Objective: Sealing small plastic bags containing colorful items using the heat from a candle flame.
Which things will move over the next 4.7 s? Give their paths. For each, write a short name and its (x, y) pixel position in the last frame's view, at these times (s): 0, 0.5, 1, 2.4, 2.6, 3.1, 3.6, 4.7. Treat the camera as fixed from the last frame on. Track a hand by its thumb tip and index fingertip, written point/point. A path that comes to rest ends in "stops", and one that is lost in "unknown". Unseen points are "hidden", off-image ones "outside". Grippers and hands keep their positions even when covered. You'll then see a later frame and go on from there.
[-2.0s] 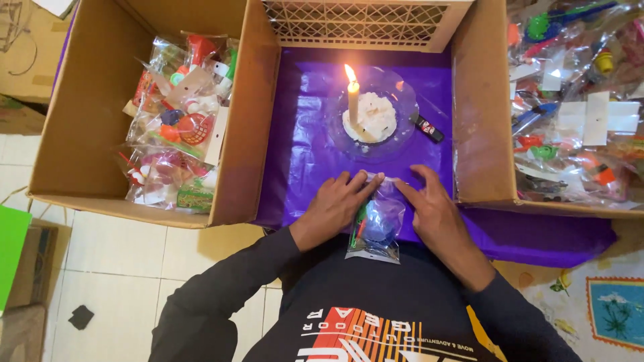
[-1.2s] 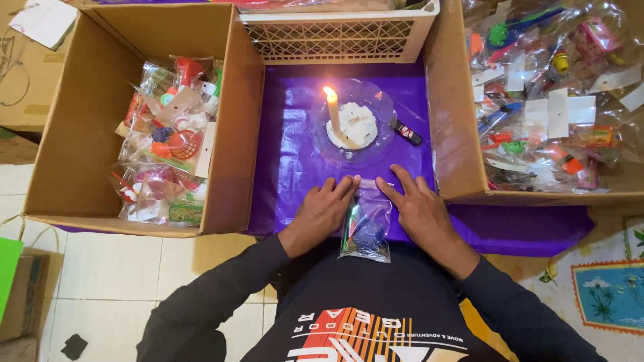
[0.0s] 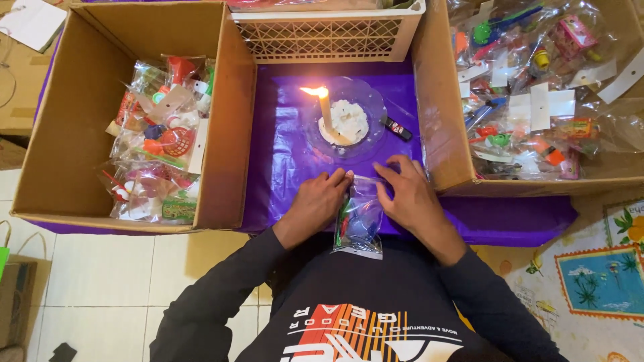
left hand: (341, 194)/(347, 185) (338, 194)/(346, 182) (352, 176)/(348, 176) (345, 184)/(348, 184) (343, 185)/(346, 182) (342, 193)/(350, 185) stops
right hand: (381, 185)/(374, 168) (379, 186)/(381, 184) (376, 179)/(373, 176) (378, 185)/(362, 178) (375, 188)/(357, 180) (378, 190)/(360, 185) (391, 193)/(366, 183) (391, 192)/(358, 175)

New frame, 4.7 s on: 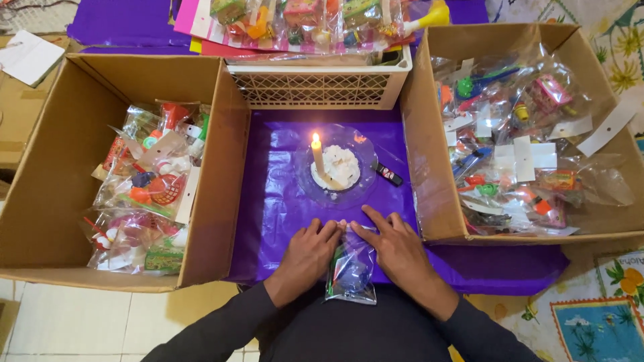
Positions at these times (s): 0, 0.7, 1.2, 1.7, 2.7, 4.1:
left hand: (330, 242)/(343, 223) (336, 235)/(339, 232) (343, 227)/(340, 225) (344, 228)/(338, 226) (341, 226)/(342, 225) (333, 243)/(341, 235)
right hand: (384, 240)/(351, 223) (366, 229)/(368, 232) (363, 232)/(365, 226) (365, 228)/(364, 224) (368, 226)/(363, 222) (380, 236)/(359, 230)

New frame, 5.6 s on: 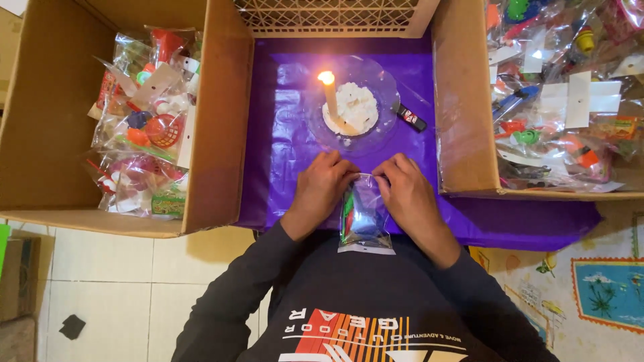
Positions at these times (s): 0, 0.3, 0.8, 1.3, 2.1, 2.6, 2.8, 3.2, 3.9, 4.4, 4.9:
clear plastic bag with blue toy strainer: (365, 214) (364, 215) (367, 197) (343, 173) (320, 164) (318, 149) (317, 150) (314, 153) (326, 149) (314, 144) (312, 142)
left hand: (358, 176)/(354, 174) (360, 177)/(355, 174) (351, 161)/(349, 161) (324, 150)/(324, 148) (292, 132)/(292, 136) (285, 116)/(286, 117) (283, 116)/(285, 120) (282, 111)/(285, 119) (291, 114)/(293, 112) (269, 110)/(278, 110) (266, 107)/(276, 109)
right hand: (379, 180)/(377, 176) (375, 180)/(375, 173) (367, 164)/(369, 163) (347, 145)/(349, 144) (334, 128)/(336, 129) (331, 104)/(333, 111) (329, 101)/(334, 109) (328, 106)/(331, 108) (338, 98)/(344, 105) (324, 92)/(336, 106) (315, 86)/(329, 98)

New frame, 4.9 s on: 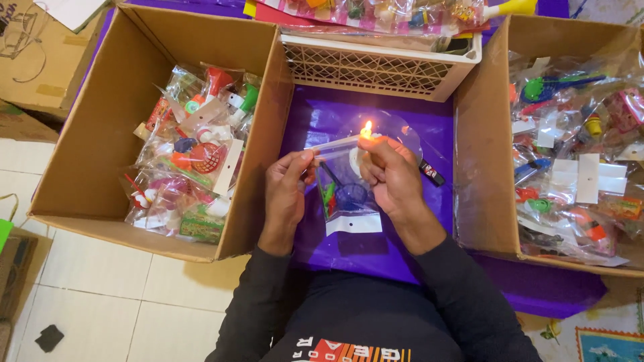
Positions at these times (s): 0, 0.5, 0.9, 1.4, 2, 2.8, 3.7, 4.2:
clear plastic bag with blue toy strainer: (348, 189) (352, 187) (361, 181) (375, 178) (392, 182) (396, 192) (389, 187) (374, 184)
left hand: (310, 152)/(317, 154) (313, 151)/(320, 153) (324, 148)/(329, 150) (342, 141)/(348, 140) (365, 140)/(368, 147) (373, 150)/(366, 161) (370, 138)/(363, 154) (349, 138)/(347, 151)
right hand: (359, 142)/(371, 154) (364, 139)/(370, 148) (376, 136)/(381, 145) (396, 134)/(400, 141) (416, 138)/(429, 155) (424, 148)/(437, 167) (423, 143)/(436, 162) (405, 141)/(409, 152)

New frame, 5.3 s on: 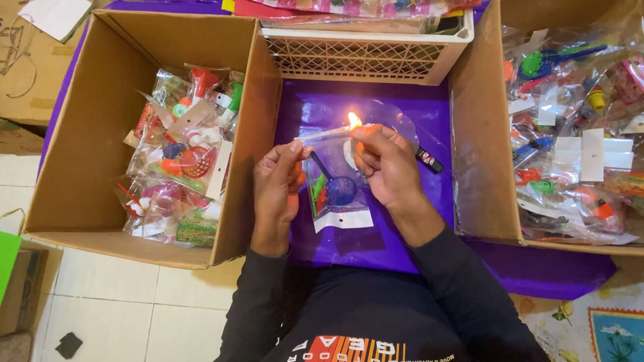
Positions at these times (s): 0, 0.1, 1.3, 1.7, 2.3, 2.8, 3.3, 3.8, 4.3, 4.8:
clear plastic bag with blue toy strainer: (337, 181) (339, 180) (383, 180) (375, 179) (344, 187) (353, 213) (355, 219) (363, 222) (370, 228) (371, 226)
left hand: (298, 144)/(298, 156) (301, 143)/(301, 154) (360, 131)/(354, 147) (349, 130)/(348, 147) (317, 160)/(315, 163) (339, 181)/(334, 180) (348, 188)/(341, 188) (360, 194)/(353, 194) (372, 204)/(368, 199) (376, 206)/(373, 199)
right hand: (353, 133)/(374, 148) (356, 133)/(375, 147) (416, 133)/(424, 148) (405, 132)/(414, 147) (373, 159)/(378, 161) (378, 187)/(371, 166) (372, 192)/(369, 176) (371, 203)/(371, 176) (376, 202)/(376, 198) (377, 200)/(378, 197)

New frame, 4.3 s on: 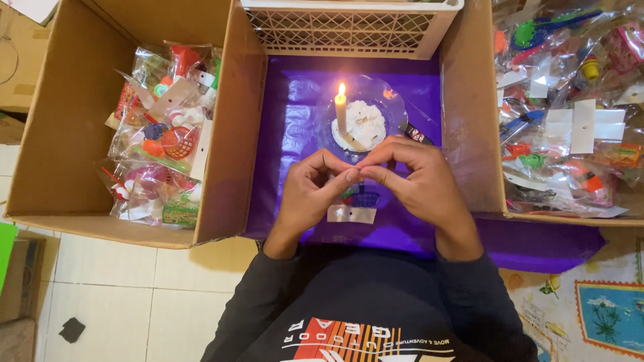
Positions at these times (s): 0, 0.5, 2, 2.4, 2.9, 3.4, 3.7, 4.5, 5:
clear plastic bag with blue toy strainer: (354, 198) (356, 196) (369, 211) (345, 189) (337, 171) (322, 161) (318, 159) (327, 152) (339, 148)
left hand: (357, 173)/(353, 169) (361, 176)/(358, 169) (364, 183)/(354, 159) (334, 163)/(332, 169) (312, 140)/(313, 146) (290, 129)/(293, 138) (281, 124)/(285, 133) (289, 113)/(292, 120) (303, 108)/(305, 115)
right hand: (360, 171)/(359, 166) (360, 169)/(361, 165) (397, 169)/(385, 171) (377, 158)/(372, 151) (362, 133)/(357, 131) (346, 118)/(340, 122) (334, 110)/(329, 115) (343, 100)/(342, 107) (360, 96)/(356, 99)

